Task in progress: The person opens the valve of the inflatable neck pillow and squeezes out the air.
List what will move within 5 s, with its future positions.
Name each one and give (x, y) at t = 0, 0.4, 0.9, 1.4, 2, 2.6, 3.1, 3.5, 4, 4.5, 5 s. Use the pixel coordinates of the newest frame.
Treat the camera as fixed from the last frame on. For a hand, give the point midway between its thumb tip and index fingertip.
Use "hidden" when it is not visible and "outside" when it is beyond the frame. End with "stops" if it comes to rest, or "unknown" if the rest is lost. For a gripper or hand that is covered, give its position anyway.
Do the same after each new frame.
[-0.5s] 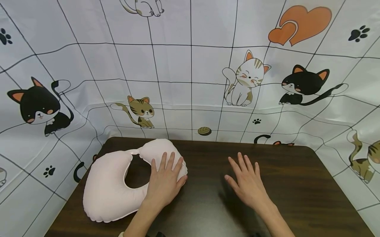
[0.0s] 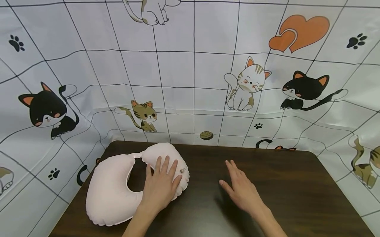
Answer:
pink inflatable neck pillow: (135, 194) (135, 194) (135, 194) (142, 194) (148, 194) (159, 194) (178, 193) (191, 192) (203, 194) (213, 195) (215, 194)
left hand: (176, 168) (152, 168) (112, 175) (100, 179) (108, 178) (122, 176) (142, 173) (156, 173) (170, 173) (179, 172) (181, 172)
right hand: (220, 170) (202, 168) (189, 165) (183, 167) (188, 170) (199, 172) (217, 173) (229, 173) (242, 177) (253, 180) (253, 183)

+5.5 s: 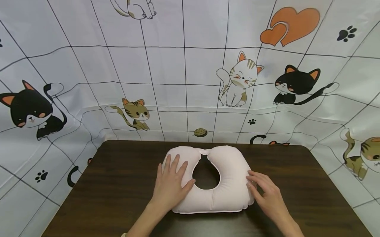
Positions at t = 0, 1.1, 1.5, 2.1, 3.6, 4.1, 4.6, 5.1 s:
left hand: (187, 171) (185, 169) (185, 169) (185, 169) (189, 151) (190, 154) stops
right hand: (244, 181) (249, 180) (249, 179) (252, 171) (215, 149) (213, 153) stops

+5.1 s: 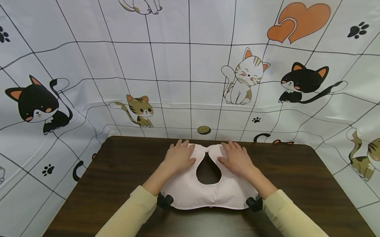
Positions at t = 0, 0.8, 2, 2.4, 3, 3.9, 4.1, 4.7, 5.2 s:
right hand: (218, 150) (223, 157) (228, 156) (229, 161) (227, 164) (228, 164) (229, 165) (227, 169) (227, 169)

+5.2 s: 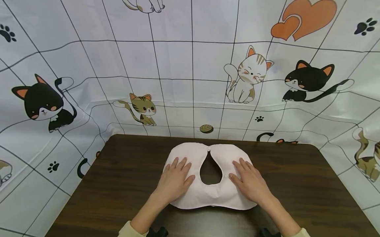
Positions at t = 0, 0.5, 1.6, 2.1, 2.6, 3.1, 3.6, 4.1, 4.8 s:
left hand: (190, 169) (187, 171) (188, 178) (188, 179) (188, 185) (188, 187) (187, 189) (193, 194) (200, 198)
right hand: (229, 168) (231, 167) (230, 172) (230, 173) (231, 179) (231, 182) (230, 184) (226, 186) (211, 197)

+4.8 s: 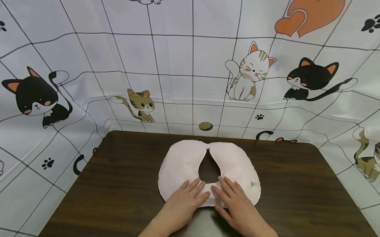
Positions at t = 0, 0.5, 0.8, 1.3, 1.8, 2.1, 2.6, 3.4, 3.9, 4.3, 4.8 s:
left hand: (199, 197) (201, 200) (202, 200) (203, 193) (204, 170) (198, 152) (196, 147) (195, 149) (193, 147) (191, 152) (193, 157)
right hand: (210, 196) (209, 200) (209, 200) (209, 191) (209, 170) (212, 153) (217, 147) (216, 151) (220, 151) (220, 155) (219, 158)

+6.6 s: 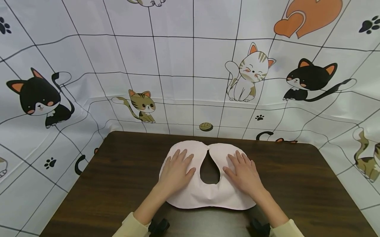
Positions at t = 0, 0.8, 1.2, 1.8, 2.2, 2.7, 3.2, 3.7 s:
left hand: (192, 161) (191, 169) (191, 169) (188, 169) (190, 173) (189, 174) stops

